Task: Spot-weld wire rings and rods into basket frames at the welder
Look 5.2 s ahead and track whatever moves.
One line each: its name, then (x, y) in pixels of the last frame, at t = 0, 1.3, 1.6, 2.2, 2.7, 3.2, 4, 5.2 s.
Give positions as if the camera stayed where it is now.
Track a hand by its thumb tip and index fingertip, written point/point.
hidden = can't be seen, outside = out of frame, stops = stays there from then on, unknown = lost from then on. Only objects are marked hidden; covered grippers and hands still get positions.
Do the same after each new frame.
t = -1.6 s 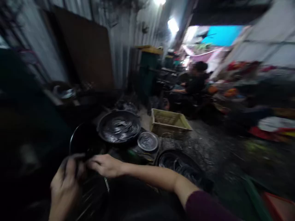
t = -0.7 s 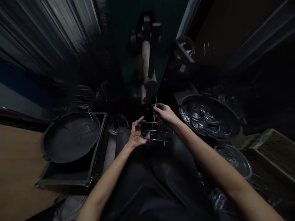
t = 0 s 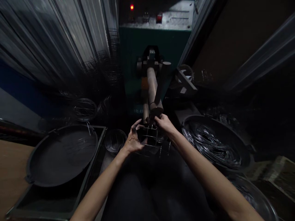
round wire basket frame: (152, 136) (150, 138) (150, 138) (150, 138) (150, 138) (150, 138) (148, 136) (153, 152)
curved steel wire: hidden hidden hidden (216, 135) (198, 130) (195, 123) (155, 122) (163, 127)
left hand: (147, 139)/(139, 120) (124, 151)/(115, 142) (154, 175)/(151, 161) (222, 139)/(223, 145) (161, 171)/(159, 153) (162, 166)/(162, 160) (140, 135)/(133, 118) (140, 162)/(146, 148)
right hand: (150, 115)/(152, 116) (211, 148)/(210, 146) (218, 154)/(215, 152) (214, 166)/(206, 165) (196, 140)/(191, 141) (183, 136)/(180, 137) (153, 113)/(155, 114) (164, 117)/(165, 120)

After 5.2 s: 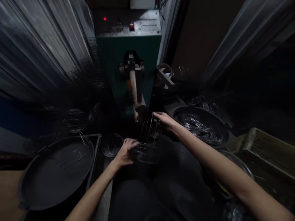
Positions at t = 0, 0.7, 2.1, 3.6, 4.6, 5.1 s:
round wire basket frame: (147, 147) (155, 174) (153, 166) (141, 130) (139, 133) (137, 133)
curved steel wire: hidden (160, 146) (155, 132) hidden hidden hidden
curved steel wire: (151, 123) (162, 147) (159, 133) hidden hidden hidden
left hand: (137, 158)/(139, 145) (162, 154)/(164, 150) (149, 186)/(148, 165) (138, 133)/(132, 121) (133, 131)/(124, 121) (131, 131)/(124, 123)
right hand: (151, 114)/(152, 116) (155, 132)/(148, 128) (152, 148)/(152, 149) (139, 115)/(140, 114) (138, 114)/(143, 115) (137, 115)/(140, 115)

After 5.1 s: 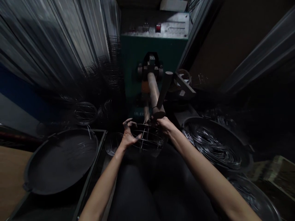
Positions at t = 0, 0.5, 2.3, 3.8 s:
round wire basket frame: (147, 137) (151, 142) (157, 201) (162, 193)
left hand: (141, 134)/(136, 124) (144, 146)/(141, 130) unknown
right hand: (151, 118)/(153, 119) (162, 110)/(167, 115) (165, 134)/(156, 126) (165, 131)/(165, 135)

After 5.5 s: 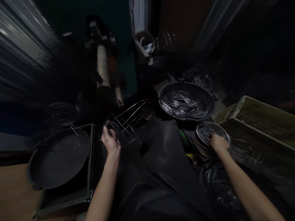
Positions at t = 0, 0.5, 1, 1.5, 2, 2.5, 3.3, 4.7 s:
round wire basket frame: (124, 126) (111, 127) (105, 127) (103, 127) (102, 126) (101, 126) (100, 126) (102, 137)
curved steel wire: (131, 107) (124, 112) (115, 113) (115, 113) (115, 113) (114, 112) (110, 112) (112, 119)
curved steel wire: (136, 114) (128, 118) (119, 118) (119, 117) (118, 117) (116, 117) (113, 118) (116, 125)
left hand: (105, 126)/(110, 124) (99, 129)/(103, 126) (93, 132)/(99, 129) (89, 133)/(97, 132) (90, 131)/(96, 128) (90, 129)/(95, 126) (87, 127)/(93, 124) (87, 141)/(94, 137)
right hand: (211, 139)/(210, 138) (148, 124)/(148, 124) (122, 112)/(125, 113) (159, 130)/(159, 130) (119, 113)/(122, 113) (117, 112)/(122, 112) (116, 111)/(120, 110) (121, 158)/(123, 159)

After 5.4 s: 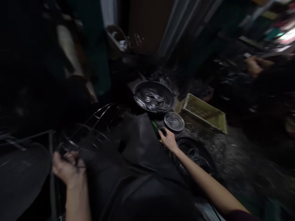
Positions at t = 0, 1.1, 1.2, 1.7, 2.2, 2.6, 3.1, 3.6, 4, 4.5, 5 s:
round wire basket frame: (85, 136) (83, 148) (82, 149) (69, 160) (79, 166) (90, 163) (61, 172) (75, 162) (79, 160) (73, 161) (65, 162)
needle-nose pliers: (162, 131) (143, 141) (142, 140) (137, 144) (140, 148) (136, 147) (128, 146) (123, 143) (124, 142) (121, 141) (118, 136)
left hand: (61, 151)/(68, 156) (85, 179)/(79, 179) (85, 179)/(79, 179) (99, 189)/(102, 180) (115, 194)/(120, 181) (115, 200)/(120, 183) (94, 186)/(98, 178) (70, 176)/(74, 166) (73, 176)/(77, 167) (70, 177)/(78, 171) (52, 179)/(64, 174)
right hand: (159, 131)/(158, 130) (144, 150)/(143, 146) (143, 150)/(142, 146) (136, 151)/(136, 148) (136, 155)/(137, 150) (132, 156)/(132, 151) (129, 155)/(128, 150) (127, 148)/(125, 141) (129, 146)/(126, 140) (123, 147)/(121, 144) (124, 139)/(120, 135)

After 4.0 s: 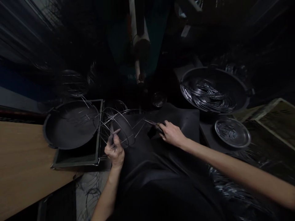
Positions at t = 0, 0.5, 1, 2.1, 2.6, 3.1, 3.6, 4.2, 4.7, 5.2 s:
round wire basket frame: (119, 126) (115, 125) (110, 123) (103, 125) (103, 127) (94, 122) (98, 126) (100, 126) (101, 123) (110, 119)
curved steel wire: hidden hidden hidden (118, 109) (117, 107) (112, 96) (113, 112) (117, 113) hidden hidden
curved steel wire: hidden hidden hidden (121, 118) (122, 125) (121, 115) (118, 120) (121, 120) hidden hidden
needle-nose pliers: (156, 126) (153, 125) (152, 119) (157, 116) (154, 118) (149, 121) (160, 112) (152, 105) (163, 105) (211, 140)
left hand: (115, 135)/(117, 130) (112, 135)/(117, 134) (103, 131)/(108, 131) (78, 129)/(86, 131) (79, 133)/(90, 131) (83, 140)/(95, 136) (76, 129)/(84, 128) (78, 128)/(86, 127) (75, 127)/(80, 135) (91, 117)/(95, 123)
right hand: (160, 132)/(158, 125) (155, 130)/(153, 127) (158, 124)/(154, 118) (161, 127)/(160, 120) (155, 129)/(153, 119) (146, 128)/(144, 122) (168, 123)/(165, 117) (167, 107)/(159, 107) (169, 115)/(168, 109) (214, 145)/(217, 144)

